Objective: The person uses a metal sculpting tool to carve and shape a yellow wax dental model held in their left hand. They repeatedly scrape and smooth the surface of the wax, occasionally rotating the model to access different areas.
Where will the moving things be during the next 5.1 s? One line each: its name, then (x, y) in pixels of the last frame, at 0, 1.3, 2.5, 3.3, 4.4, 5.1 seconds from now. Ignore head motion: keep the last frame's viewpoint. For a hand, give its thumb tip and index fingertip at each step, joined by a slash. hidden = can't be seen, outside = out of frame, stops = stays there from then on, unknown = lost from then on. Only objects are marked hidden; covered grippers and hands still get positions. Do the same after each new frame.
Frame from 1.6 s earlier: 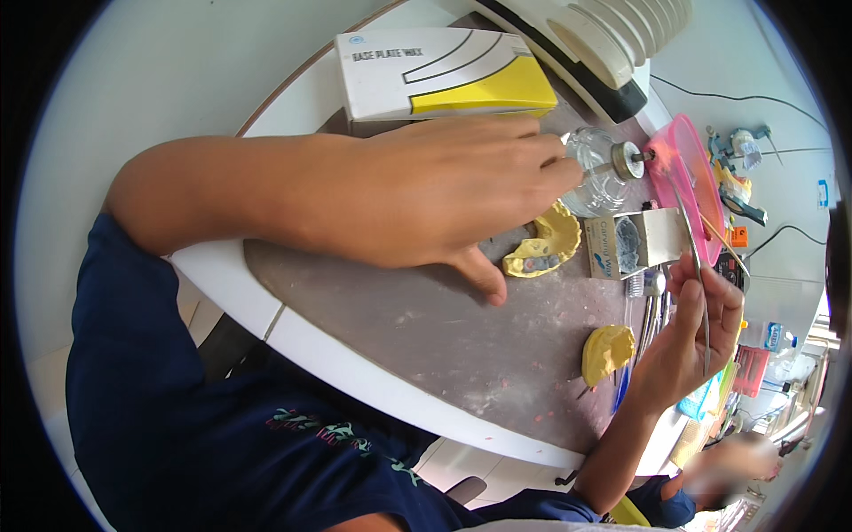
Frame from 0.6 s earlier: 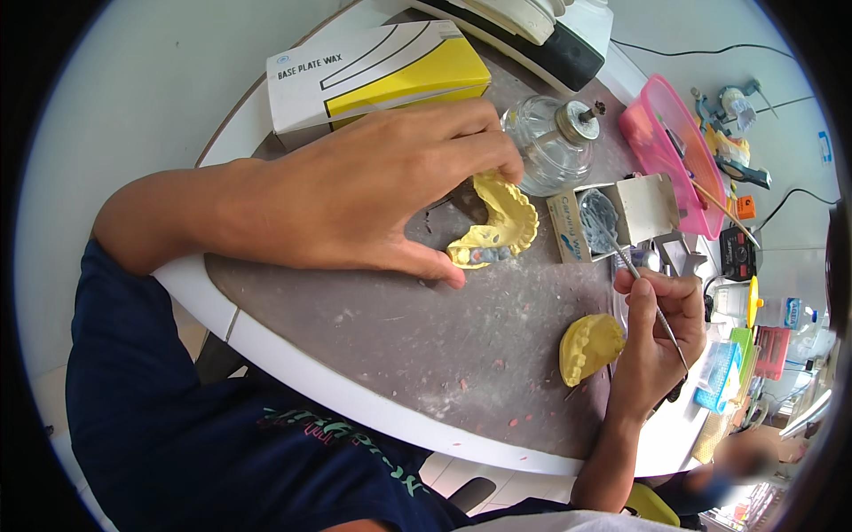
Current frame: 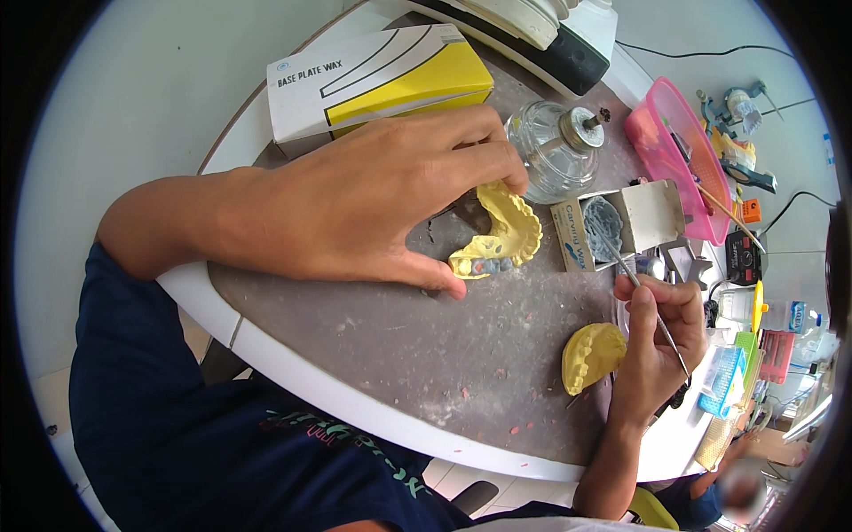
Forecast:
metal sculpting tool: (643, 293) (672, 298) (571, 342) (568, 343) (571, 342) (650, 328)
left hand: (446, 276)/(514, 188) (447, 269)/(502, 185) (462, 255)/(520, 170) unknown
right hand: (640, 286)/(645, 295) (678, 293)/(677, 295) (571, 368)/(593, 361) (568, 369)/(588, 359) (571, 368)/(590, 361) (652, 373)/(666, 344)

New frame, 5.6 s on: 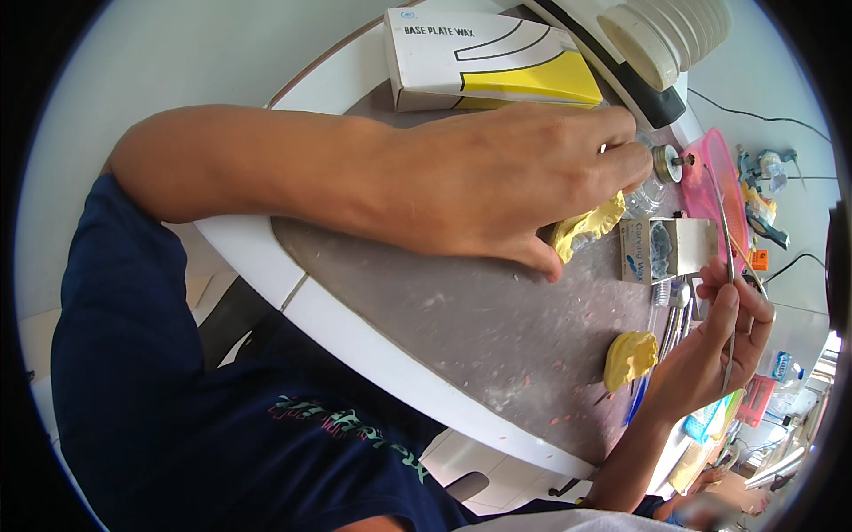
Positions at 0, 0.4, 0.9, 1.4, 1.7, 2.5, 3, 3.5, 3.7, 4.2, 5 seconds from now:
yellow dental model with gray wax: (591, 223) (586, 243) (597, 244) (583, 300) (597, 304) hidden hidden hidden hidden (606, 306) (593, 264)
metal sculpting tool: (731, 273) (733, 268) (665, 343) (614, 347) (612, 352) (612, 365) (612, 368) (616, 368) (620, 369) (713, 327) (735, 264)
left hand: (557, 258)/(627, 178) (556, 262)/(645, 196) (566, 210)/(619, 194) (565, 226)/(583, 216) (557, 239)/(574, 227) (561, 277)/(574, 255) (558, 281)/(567, 261) (558, 286)/(568, 263) (559, 289)/(570, 265) (544, 251)/(571, 236) (563, 222)/(582, 212)
right hand: (736, 294)/(739, 284) (731, 281)/(738, 274) (662, 368)/(677, 367) (604, 366)/(626, 362) (600, 371)/(622, 368) (597, 372)/(621, 373) (597, 368)/(621, 371) (599, 368)/(624, 370) (604, 369)/(627, 368) (704, 351)/(716, 344) (736, 282)/(740, 266)

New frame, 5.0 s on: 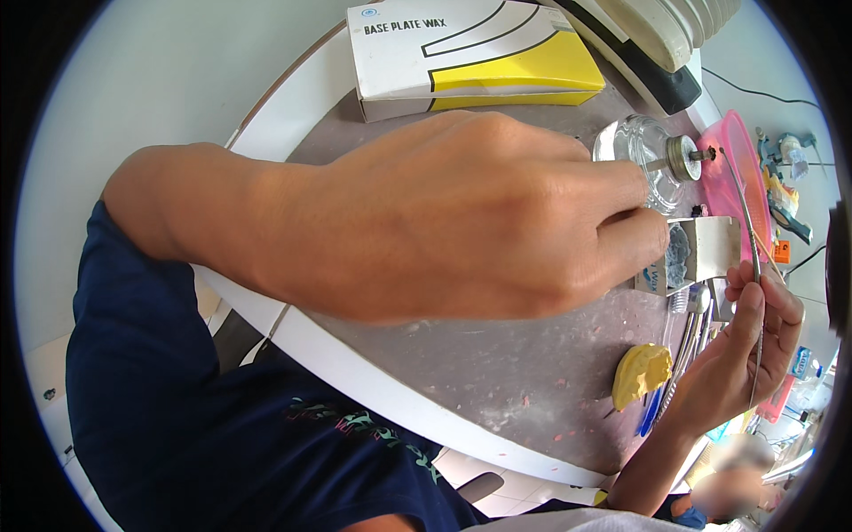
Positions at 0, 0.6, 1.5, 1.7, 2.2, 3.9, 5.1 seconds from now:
yellow dental model with gray wax: (591, 284) (578, 247) (585, 241) (602, 270) (620, 256) hidden (563, 268)
metal sculpting tool: (756, 271) (710, 319) (728, 318) (761, 287) (657, 357) (644, 355) (757, 274)
left hand: (557, 234)/(577, 224) (565, 257)/(590, 231) (560, 252)/(592, 226) (549, 235)/(589, 212) (544, 210)/(587, 197) unknown
right hand: (756, 293)/(761, 274) (715, 321)/(717, 327) (736, 320)/(735, 326) (769, 305)/(766, 297) (645, 385)/(673, 379) (631, 375)/(654, 370) (762, 297)/(766, 277)

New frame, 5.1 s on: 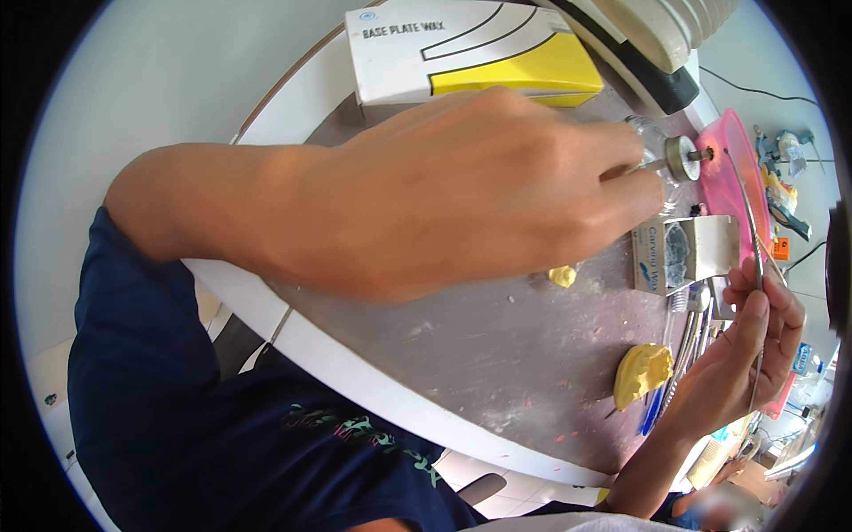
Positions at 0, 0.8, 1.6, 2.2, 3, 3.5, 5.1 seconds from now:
yellow dental model with gray wax: (563, 275) (559, 272) (579, 256) (567, 273) (576, 276) (578, 272) hidden
metal sculpting tool: (759, 273) (751, 263) (699, 314) (712, 316) (775, 286) (686, 364) (635, 351)
left hand: (546, 208)/(597, 197) (549, 211)/(600, 199) (545, 214)/(607, 196) (539, 215)/(607, 200) (554, 225)/(605, 207) (552, 214)/(564, 195) unknown
right hand: (764, 296)/(767, 275) (758, 284)/(760, 260) (706, 315)/(708, 320) (722, 321)/(718, 320) (781, 302)/(776, 283) (672, 401)/(696, 382) (629, 381)/(647, 374)

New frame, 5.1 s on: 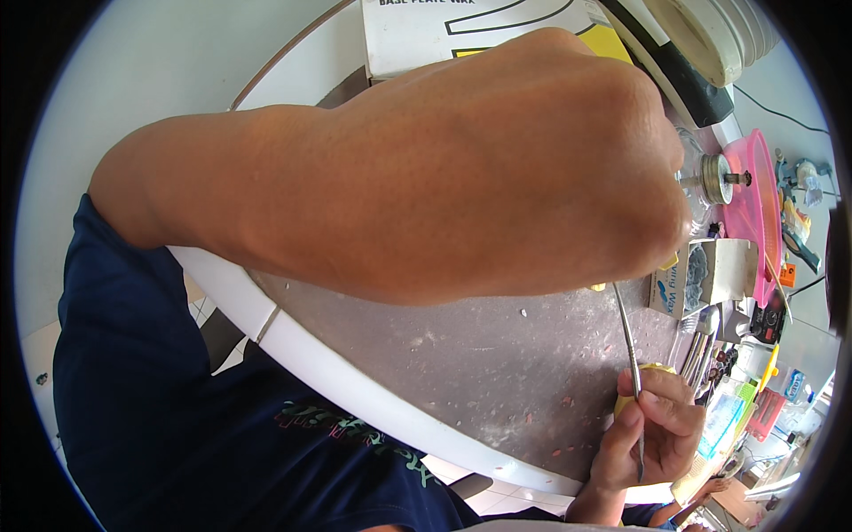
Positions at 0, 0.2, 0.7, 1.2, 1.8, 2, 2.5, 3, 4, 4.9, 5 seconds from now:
metal sculpting tool: (635, 372) (635, 375) (635, 373) (636, 373) (637, 373) (638, 373) (633, 373) (631, 378) (625, 391) stops
right hand: (625, 404)/(645, 399) (625, 405)/(645, 398) (626, 405)/(644, 397) (626, 401)/(641, 397) (627, 399)/(646, 395) (627, 398)/(646, 393) (623, 398)/(643, 393) (622, 406)/(637, 401) (616, 425)/(632, 413) (616, 411)/(632, 405) (614, 412)/(630, 408)

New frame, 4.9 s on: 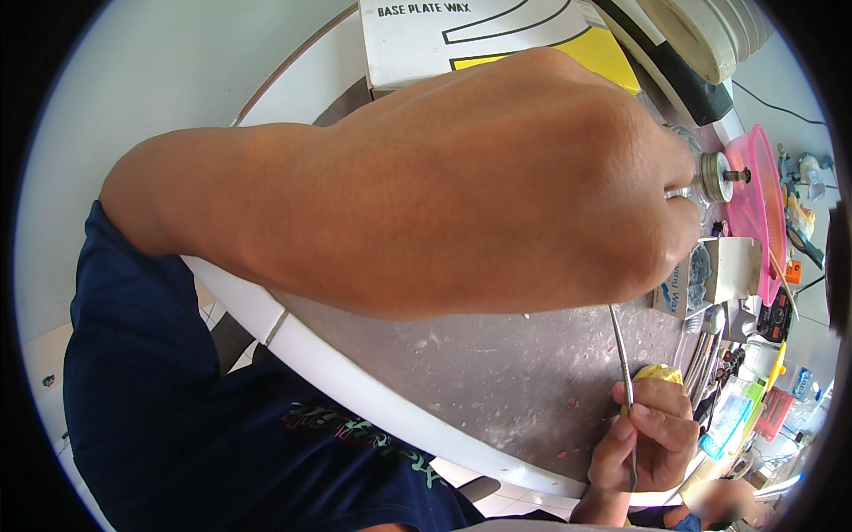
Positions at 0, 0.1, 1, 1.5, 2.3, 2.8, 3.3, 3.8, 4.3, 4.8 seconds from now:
yellow dental model with gray wax: hidden hidden (584, 241) (573, 239) (545, 236) (545, 236) (582, 253) (603, 307) (641, 294) (648, 294)
metal sculpting tool: (628, 388) (627, 388) (705, 392) (717, 391) (774, 314) (767, 291) (764, 296) (759, 303) (760, 297) (757, 296)
right hand: (620, 412)/(636, 405) (619, 412)/(634, 408) (698, 434)/(705, 413) (703, 427)/(722, 401) (776, 327)/(781, 310) (770, 306)/(773, 290) (768, 311)/(769, 295) (766, 314)/(766, 301) (765, 309)/(765, 296) (764, 308)/(762, 294)

